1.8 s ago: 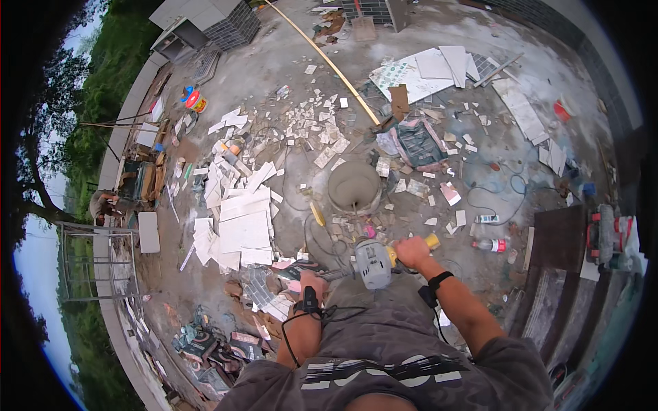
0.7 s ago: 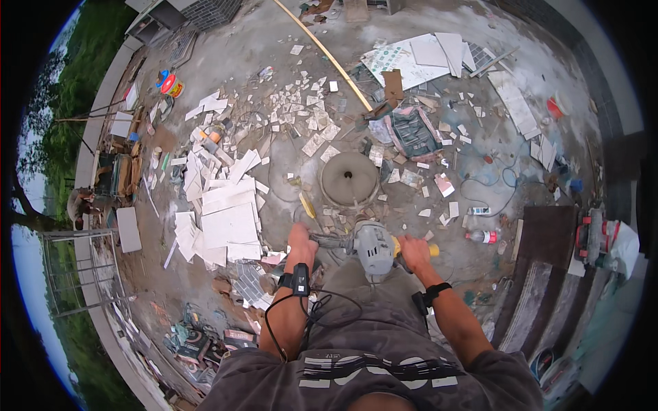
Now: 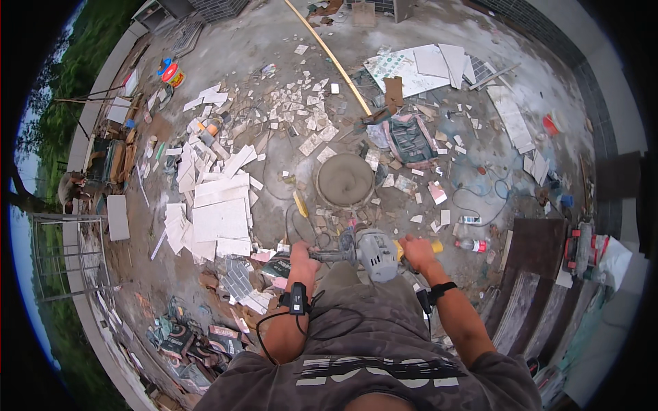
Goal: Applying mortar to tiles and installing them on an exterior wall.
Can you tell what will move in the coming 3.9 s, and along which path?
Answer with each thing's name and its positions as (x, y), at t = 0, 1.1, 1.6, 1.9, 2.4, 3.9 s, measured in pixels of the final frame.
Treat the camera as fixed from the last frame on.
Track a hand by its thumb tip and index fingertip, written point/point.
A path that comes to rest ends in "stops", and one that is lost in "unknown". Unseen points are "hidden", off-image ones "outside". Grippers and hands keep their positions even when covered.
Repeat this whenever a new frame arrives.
grey electric paddle mixer with yellow handle: (374, 251) (377, 261) (372, 236) (387, 257) (448, 262) (424, 251)
left hand: (306, 243)/(306, 243) (311, 238)/(312, 238) (319, 182)/(321, 185) (342, 194)/(343, 198) (433, 220)/(433, 222) (418, 228)/(417, 232)
right hand: (406, 249)/(405, 247) (408, 265)/(406, 260) (396, 253)/(395, 247) (407, 275)/(405, 265) (444, 282)/(464, 268) (442, 254)/(437, 257)

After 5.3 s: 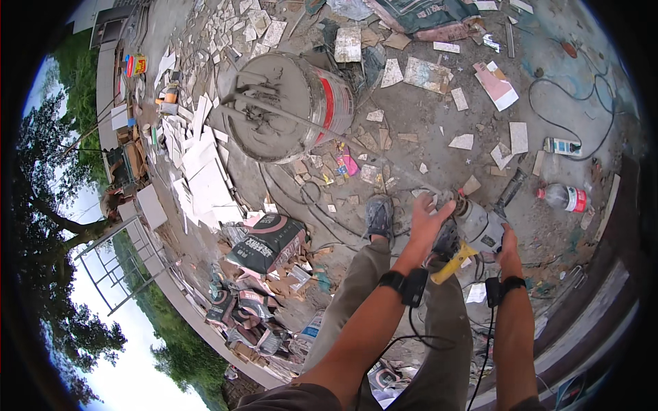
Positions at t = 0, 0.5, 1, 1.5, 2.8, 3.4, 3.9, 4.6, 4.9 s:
grey electric paddle mixer with yellow handle: (465, 218) (479, 237) (474, 226) (448, 308) (289, 396) (293, 385) (289, 384) stops
left hand: (457, 202)/(442, 193) (471, 224)/(458, 210) (461, 193)/(455, 191) (367, 286)/(366, 291) (299, 397)/(304, 396) (317, 399)/(321, 397) (312, 399)/(316, 397) (316, 393)/(321, 391) (315, 391)/(319, 389)
right hand: (505, 222)/(496, 223) (510, 227)/(499, 225) (507, 228)/(496, 231) (538, 281)/(524, 271) (280, 398)/(280, 394) (275, 379)/(276, 375) stops

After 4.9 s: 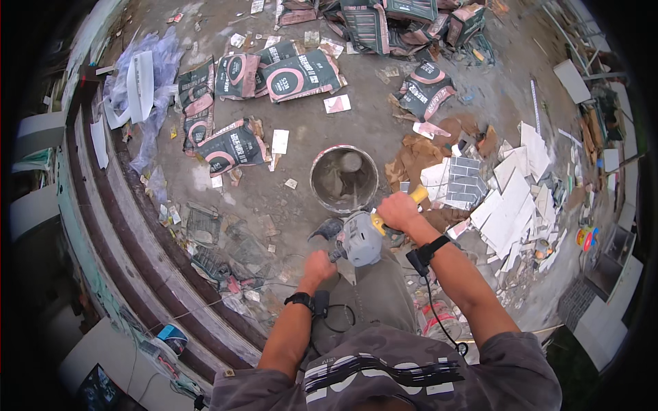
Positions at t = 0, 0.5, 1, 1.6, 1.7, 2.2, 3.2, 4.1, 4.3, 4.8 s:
grey electric paddle mixer with yellow handle: (361, 235) (361, 240) (347, 275) (298, 287) (305, 274) (321, 230) (319, 211) (338, 209) stops
left hand: (331, 263)/(328, 259) (316, 251)/(314, 246) (289, 251)/(291, 244) (256, 236)/(258, 232) (268, 224)/(270, 220) (293, 201)/(294, 199) (302, 183)/(301, 183) (307, 202)/(307, 201) (300, 198)/(300, 196) (295, 201)/(298, 196)
right hand: (387, 214)/(389, 214) (393, 236)/(391, 232) (383, 287)/(381, 278) (332, 310)/(340, 297) (330, 303)/(342, 291) (302, 349)/(310, 347) (284, 353)/(288, 352) (271, 360)/(274, 359) (269, 363)/(273, 362) (275, 358)/(277, 357)

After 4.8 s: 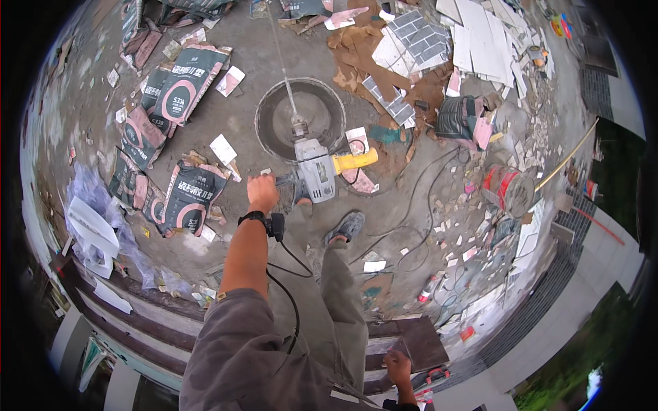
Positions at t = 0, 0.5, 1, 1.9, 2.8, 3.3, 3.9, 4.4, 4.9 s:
grey electric paddle mixer with yellow handle: (313, 162) (312, 179) (312, 179) (312, 179) (312, 179) (312, 179) hidden hidden hidden
red and white bucket full of mortar: (508, 189) (508, 189) (508, 189) (508, 189) (508, 189) (508, 189) (506, 193) (512, 192) (536, 186)
left hand: (272, 188)/(271, 182) (266, 187)/(266, 180) (267, 188)/(266, 179) (328, 232)/(316, 222) (503, 174)/(498, 168) (515, 190)/(514, 182) (530, 210)/(527, 208) (535, 206)/(534, 203) (558, 194)/(556, 192)
right hand: (386, 356)/(388, 352) (382, 353)/(384, 348) (385, 347)/(385, 343) (405, 336)/(404, 332) (493, 245)/(492, 243) (494, 184)/(496, 182) (522, 206)/(518, 207) (531, 201)/(526, 201) (556, 194)/(551, 198)

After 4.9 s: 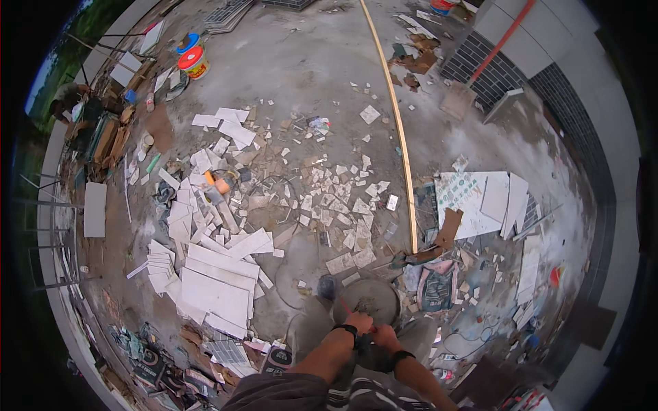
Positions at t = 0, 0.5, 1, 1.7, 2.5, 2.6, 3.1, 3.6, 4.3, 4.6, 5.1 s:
red and white bucket full of mortar: (368, 305) (336, 205) (338, 110) (346, 30) outside outside outside outside outside outside outside
left hand: (365, 331)/(365, 327) (353, 216)/(346, 222) (334, 108)/(335, 113) (347, 18)/(346, 23) outside outside outside outside outside outside outside
right hand: (366, 333)/(372, 332) (352, 218)/(357, 218) (339, 107)/(341, 109) (347, 17)/(349, 22) outside outside outside outside outside outside outside

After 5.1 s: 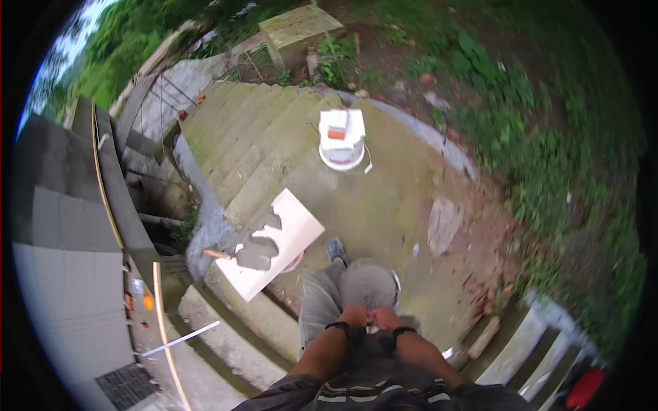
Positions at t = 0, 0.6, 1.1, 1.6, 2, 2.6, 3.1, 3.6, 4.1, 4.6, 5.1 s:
red and white bucket full of mortar: (369, 287) (354, 211) (340, 195) stops
large pale tile smeared with mortar: (270, 245) (270, 245) (270, 245) (270, 245) (270, 245) (270, 245) (270, 245) (270, 245) (270, 245) (259, 238) (258, 236)
left hand: (362, 319)/(357, 317) (374, 233)/(376, 230) (368, 217)/(363, 216) (372, 166)/(366, 170) (370, 168)/(373, 173) (330, 98)/(333, 100) (348, 107)/(350, 106) (316, 120)/(322, 112) (290, 159)/(302, 160) (280, 186)/(295, 189) (280, 185)/(291, 183)
right hand: (362, 322)/(363, 317) (377, 223)/(376, 222) (380, 202)/(375, 202) (469, 145)/(466, 143) (464, 107)/(462, 108) (394, 25)/(395, 27) (315, 32)/(318, 30) (237, 65)/(239, 63) (192, 163)/(190, 164) (211, 251)/(209, 260) (213, 256)/(209, 261)

